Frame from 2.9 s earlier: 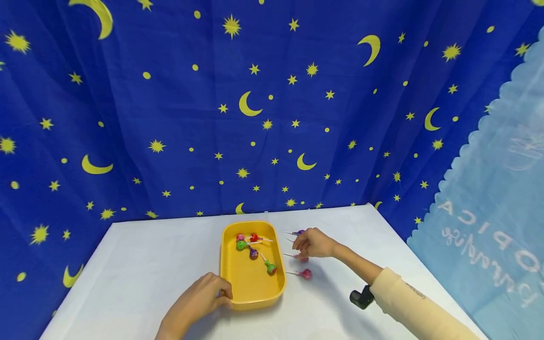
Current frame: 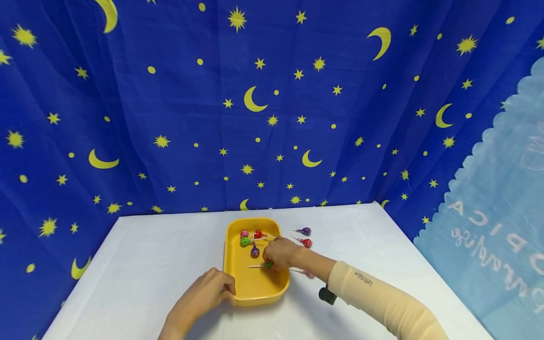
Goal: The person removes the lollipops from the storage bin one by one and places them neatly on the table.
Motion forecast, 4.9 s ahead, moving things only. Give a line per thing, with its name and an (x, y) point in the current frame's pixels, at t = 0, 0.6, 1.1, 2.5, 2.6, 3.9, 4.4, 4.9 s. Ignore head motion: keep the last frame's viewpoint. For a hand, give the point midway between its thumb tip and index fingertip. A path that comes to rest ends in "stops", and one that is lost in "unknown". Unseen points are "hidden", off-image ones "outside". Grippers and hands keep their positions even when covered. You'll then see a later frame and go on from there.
green lollipop: (268, 265) (269, 254) (271, 248) (302, 261) (302, 264) (308, 287) stops
right hand: (269, 269) (268, 258) (269, 253) (299, 266) (300, 268) (308, 291) stops

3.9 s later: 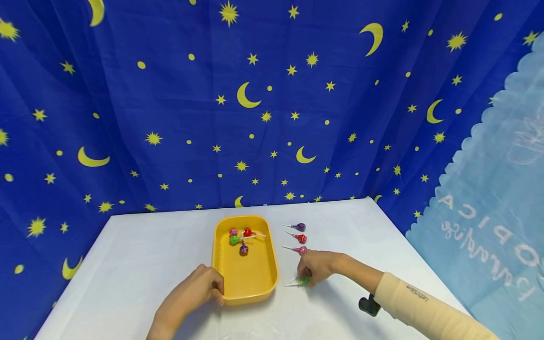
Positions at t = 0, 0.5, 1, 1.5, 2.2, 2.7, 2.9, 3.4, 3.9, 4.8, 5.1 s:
right hand: (303, 286) (303, 283) (304, 286) (302, 283) (293, 274) (279, 258) (272, 253) (252, 244) (246, 243) (244, 249) (247, 248)

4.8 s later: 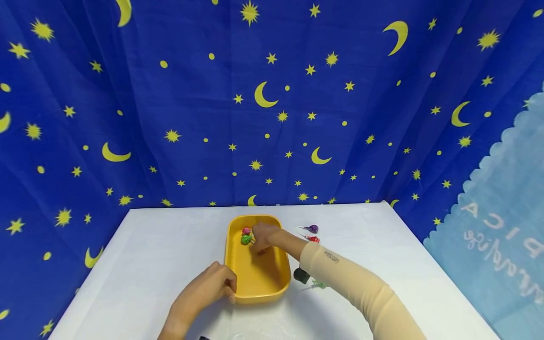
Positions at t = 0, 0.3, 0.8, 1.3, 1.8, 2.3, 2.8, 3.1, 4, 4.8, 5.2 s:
purple lollipop: (259, 250) (262, 250) (269, 236) (284, 224) (300, 222) (312, 223) (330, 224) (335, 227) (336, 233) stops
right hand: (256, 248) (260, 247) (272, 239) (285, 226) (301, 224) (314, 225) (331, 227) (336, 230) (337, 234) (328, 226) (308, 224)

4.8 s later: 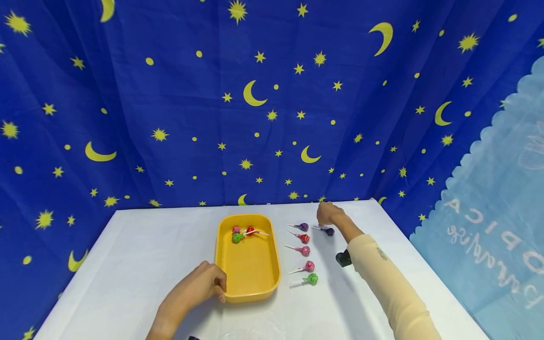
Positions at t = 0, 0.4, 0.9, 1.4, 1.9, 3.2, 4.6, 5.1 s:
green lollipop: (237, 238) (237, 238) (237, 238) (237, 238) (237, 238) (235, 238) (244, 250) (245, 252)
right hand: (318, 224) (298, 222) (284, 219) (268, 223) (250, 225) (239, 238) (244, 253) (243, 255)

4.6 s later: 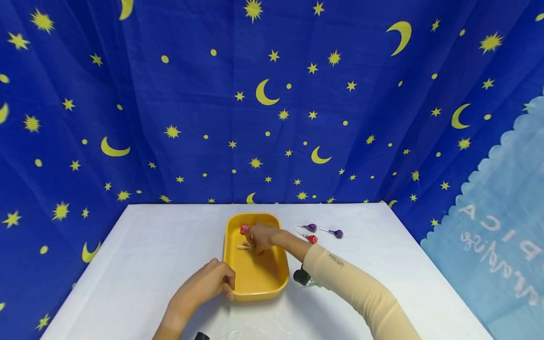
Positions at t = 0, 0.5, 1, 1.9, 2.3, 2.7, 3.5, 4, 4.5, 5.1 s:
green lollipop: (252, 248) (253, 251) (256, 250) (276, 224) (298, 223) (313, 228) (327, 238) (333, 243) (333, 244) (337, 245)
right hand: (252, 251) (252, 254) (253, 251) (275, 228) (297, 226) (315, 231) (327, 240) (333, 246) stops

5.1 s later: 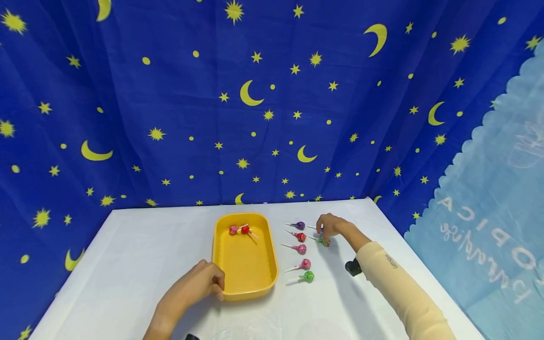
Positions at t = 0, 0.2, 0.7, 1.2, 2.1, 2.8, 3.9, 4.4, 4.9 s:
red lollipop: (245, 230) (245, 230) (245, 230) (245, 230) (245, 230) (242, 230) (226, 234) (232, 234) (227, 241)
right hand: (320, 239) (319, 234) (301, 225) (270, 223) (251, 229) (239, 230) (227, 234) (228, 235) (228, 242)

